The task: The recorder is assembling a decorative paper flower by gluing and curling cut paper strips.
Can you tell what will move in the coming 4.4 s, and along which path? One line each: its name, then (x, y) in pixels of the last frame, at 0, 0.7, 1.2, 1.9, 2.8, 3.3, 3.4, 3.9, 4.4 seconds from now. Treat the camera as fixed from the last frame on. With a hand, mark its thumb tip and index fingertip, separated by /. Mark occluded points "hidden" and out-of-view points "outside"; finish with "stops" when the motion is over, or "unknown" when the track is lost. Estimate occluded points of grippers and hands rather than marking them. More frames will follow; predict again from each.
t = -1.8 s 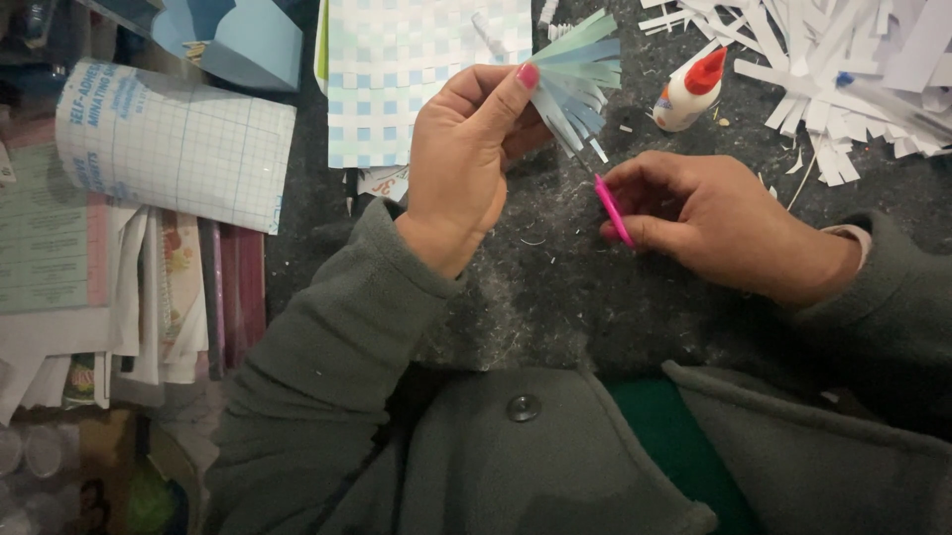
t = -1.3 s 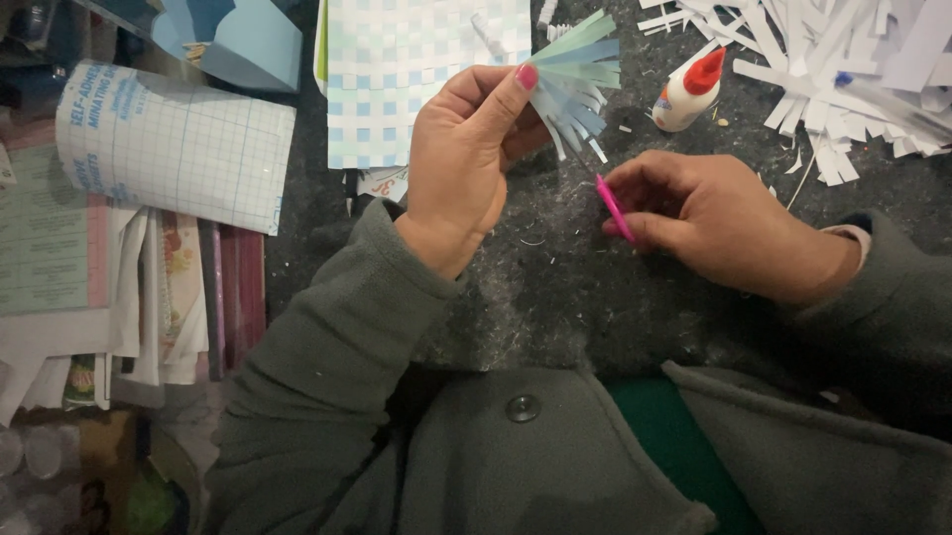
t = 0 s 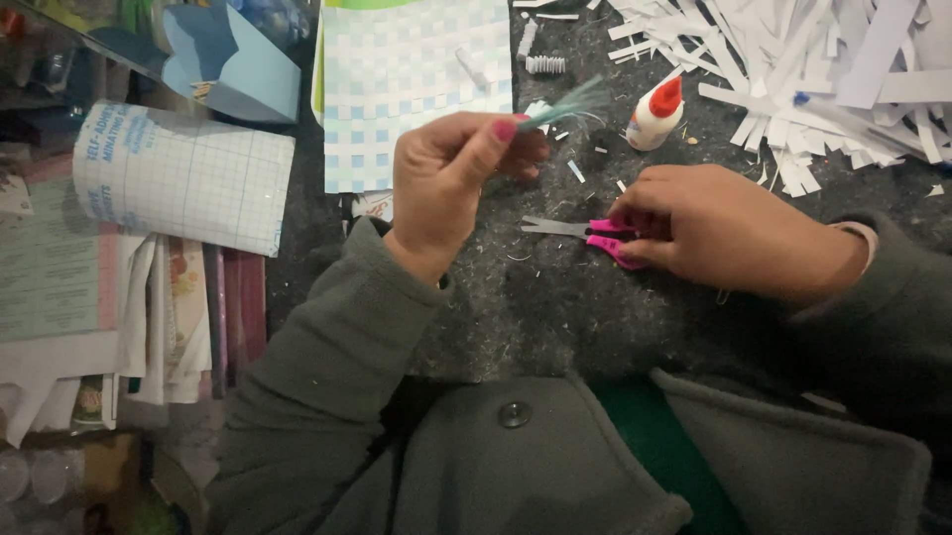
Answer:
blue and green fringed paper flower: (564, 108) (630, 127) (619, 143) (560, 121) (572, 160) (581, 196) (588, 229) (579, 266) (555, 132)
pink-handled scissors: (592, 232) (595, 234) (595, 234) (587, 230) (626, 175) (640, 154) (646, 179) (636, 238) (650, 141)
left hand: (499, 133)/(523, 131) (587, 204)/(619, 164) (573, 191)/(592, 168) (553, 162)/(565, 165) (570, 195)/(589, 180) (570, 221)/(585, 212) (568, 237)/(581, 228) (563, 263)/(586, 264) (550, 176)/(564, 168)
right hand: (620, 261)/(612, 222) (648, 179)/(624, 179) (640, 192)/(620, 168) (588, 253)/(576, 210) (637, 185)/(631, 173) (693, 175)/(654, 186) (713, 151)/(653, 187) (657, 260)/(655, 273) (624, 186)/(615, 186)

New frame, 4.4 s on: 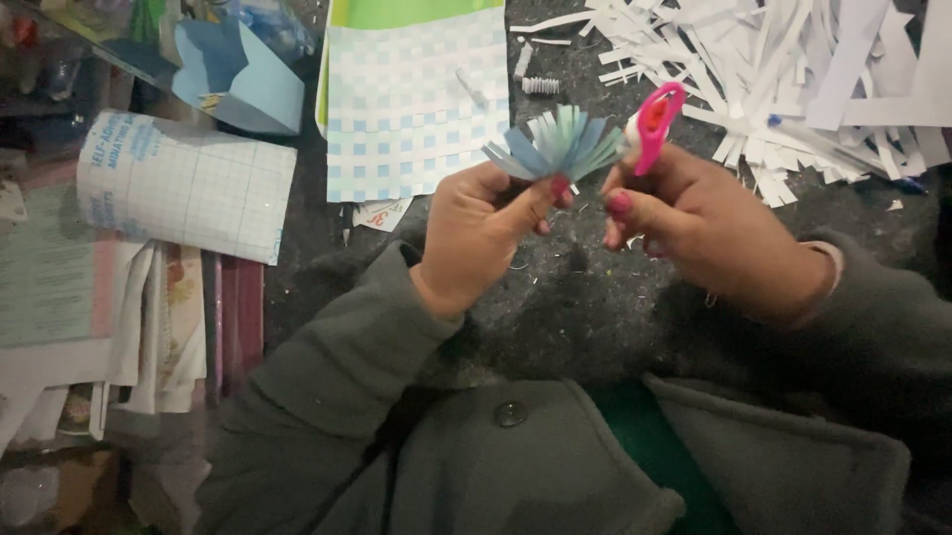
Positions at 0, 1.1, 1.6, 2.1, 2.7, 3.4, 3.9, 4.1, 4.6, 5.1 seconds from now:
blue and green fringed paper flower: (555, 149) (567, 172) (551, 165) (556, 175) (559, 175) (575, 194) (589, 211) (589, 217) (592, 227) (575, 168)
pink-handled scissors: (643, 160) (621, 176) (663, 154) (627, 179) (652, 163) (654, 160) (674, 172) (655, 162) (713, 150) (687, 168)
left hand: (549, 190)/(562, 183) (558, 210)/(560, 208) (546, 199)/(554, 199) (554, 207)/(557, 209) (557, 208)/(564, 203) (565, 227)/(572, 217) (574, 241)/(577, 230) (575, 245)/(576, 240) (569, 252)/(572, 244) (562, 202)/(557, 206)
right hand: (618, 202)/(609, 202) (603, 201)/(587, 216) (649, 167)/(657, 208) (608, 200)/(588, 214) (625, 213)/(622, 204) (643, 211)/(646, 214) (671, 216)/(695, 232) (653, 216)/(645, 206) (698, 188)/(723, 213) (634, 215)/(655, 218)

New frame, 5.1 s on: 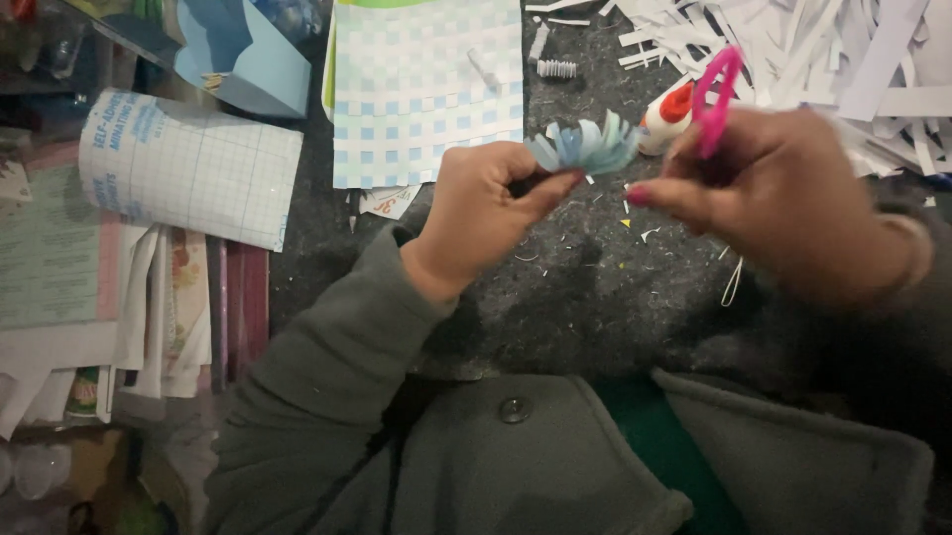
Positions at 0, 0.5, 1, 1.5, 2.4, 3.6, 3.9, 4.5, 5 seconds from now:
blue and green fringed paper flower: (585, 147) (583, 151) (602, 171) (611, 146) (566, 127) (578, 153) (550, 130) (568, 150) (574, 146)
pink-handled scissors: (705, 146) (668, 183) (650, 175) (673, 156) (686, 100) (664, 128) (670, 118) (636, 186) (610, 153)
left hand: (570, 183)/(565, 188) (577, 186)/(584, 189) (584, 210)/(579, 184) (602, 197)/(574, 169) (550, 161)/(566, 165) (554, 169)/(561, 131) (540, 162)/(562, 160) (556, 185)/(584, 182) (556, 177)/(572, 176)
right hand: (647, 196)/(669, 199) (601, 205)/(601, 187) (584, 225)/(623, 202) (621, 184)/(618, 178) (675, 133)/(643, 124) (652, 148)/(622, 156) (665, 143)/(634, 150) (629, 239)/(605, 222) (614, 201)/(607, 181)

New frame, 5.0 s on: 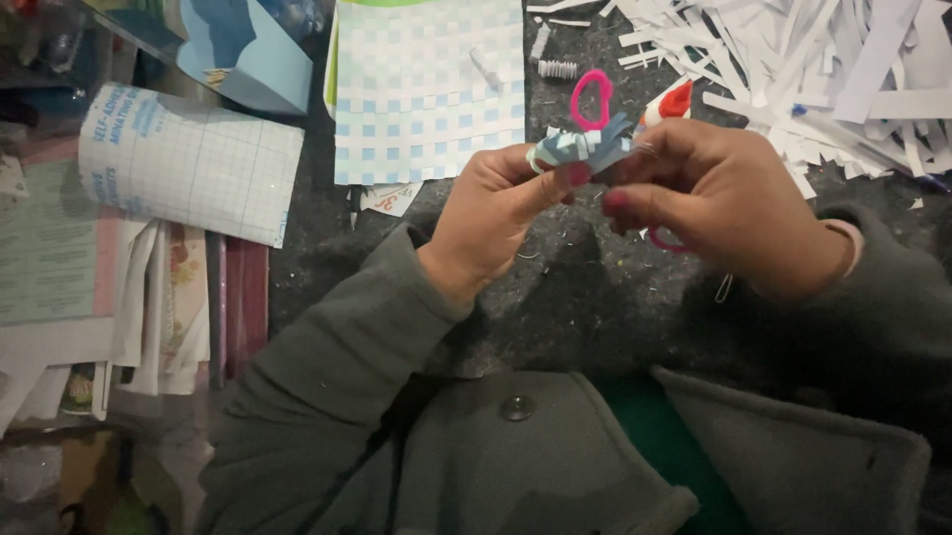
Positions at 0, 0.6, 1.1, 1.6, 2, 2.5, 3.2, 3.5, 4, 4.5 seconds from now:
blue and green fringed paper flower: (582, 149) (597, 147) (582, 134) (599, 167) (594, 148) (592, 174) (595, 166) (596, 150) (606, 174) (616, 181)
pink-handled scissors: (617, 156) (657, 138) (739, 125) (645, 149) (730, 104) (650, 158) (634, 151) (752, 79) (638, 155) (674, 126)
left hand: (564, 180)/(579, 179) (573, 180)/(587, 180) (557, 164)/(573, 160) (584, 187)/(595, 179) (563, 179)/(580, 171) (577, 187)/(592, 181) (579, 191)/(592, 193) (568, 179)/(581, 180) (589, 207)/(599, 202) (592, 209)/(591, 218)
right hand: (621, 204)/(614, 184) (638, 169)/(626, 167) (742, 132)/(727, 197) (625, 177)/(625, 197) (710, 131)/(706, 164) (645, 176)/(660, 221) (628, 172)/(622, 207) (756, 76)/(740, 163) (621, 183)/(630, 200) (664, 166)/(648, 148)

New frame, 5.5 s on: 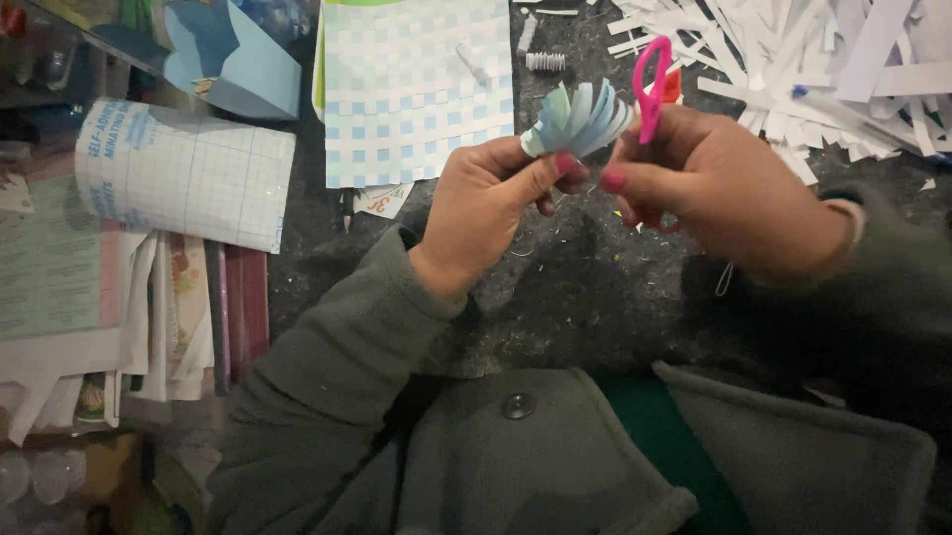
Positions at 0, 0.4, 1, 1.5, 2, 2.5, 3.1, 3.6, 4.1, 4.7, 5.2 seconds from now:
blue and green fringed paper flower: (576, 123) (591, 144) (604, 134) (590, 166) (568, 160) (574, 158) (566, 154) (582, 167) (581, 157) (592, 180) (589, 166)
pink-handled scissors: (649, 132) (672, 144) (685, 130) (669, 156) (671, 173) (670, 175) (680, 166) (670, 169) (678, 179) (686, 186) (667, 180)
left hand: (558, 169)/(575, 164) (573, 186)/(594, 192) (570, 191)/(594, 172) (580, 204)/(588, 186) (574, 197)/(581, 178) (581, 191)/(586, 174) (572, 198)/(590, 197) (575, 203)/(594, 204) (573, 197)/(591, 204) (580, 216)/(586, 204) (579, 214)/(574, 219)
right hand: (620, 183)/(616, 179) (616, 185)/(601, 172) (628, 170)/(616, 152) (610, 193)/(610, 187) (625, 205)/(603, 189) (623, 202)/(608, 197) (621, 195)/(609, 179) (609, 205)/(605, 182) (629, 203)/(617, 188) (620, 214)/(612, 193) (608, 216)/(599, 209)

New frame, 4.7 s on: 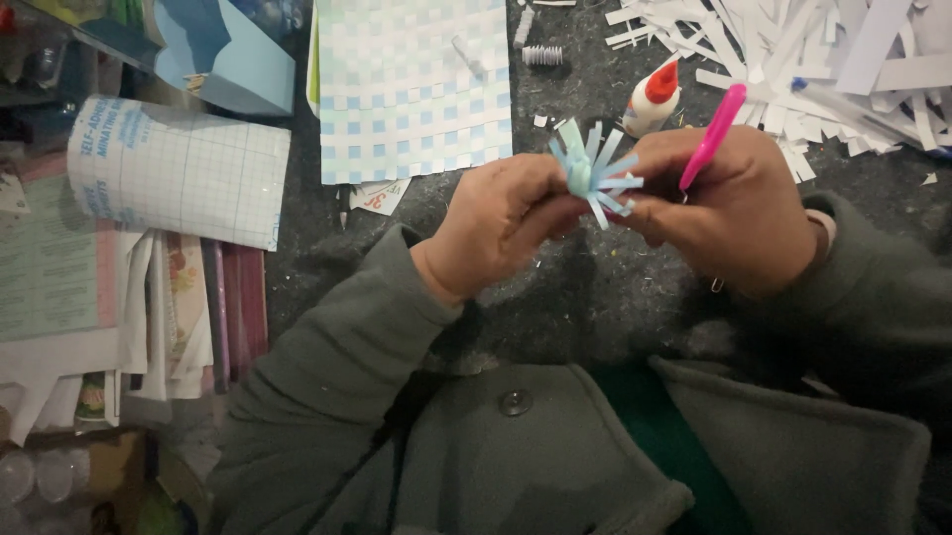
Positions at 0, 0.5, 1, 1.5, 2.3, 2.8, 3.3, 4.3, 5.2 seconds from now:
blue and green fringed paper flower: (592, 172) (589, 158) (567, 167) (592, 184) (593, 184) (599, 199) (601, 218) stops
pink-handled scissors: (689, 178) (669, 171) (668, 168) (666, 167) (651, 138) (645, 155) (644, 155) (654, 161) (734, 148)
left hand: (580, 209)/(586, 197) (579, 207)/(574, 212) (587, 213)/(584, 200) (578, 197)/(565, 172) (571, 181)/(561, 172) (569, 187)/(561, 188) (572, 199)/(571, 192) (575, 210)/(573, 194) (578, 212)/(572, 198)
right hand: (621, 207)/(613, 186) (608, 209)/(599, 202) (612, 207)/(598, 196) (613, 197)/(600, 181) (624, 211)/(626, 169) (624, 203)/(622, 183) (613, 205)/(614, 190) (625, 224)/(634, 191) (732, 190)/(744, 225)

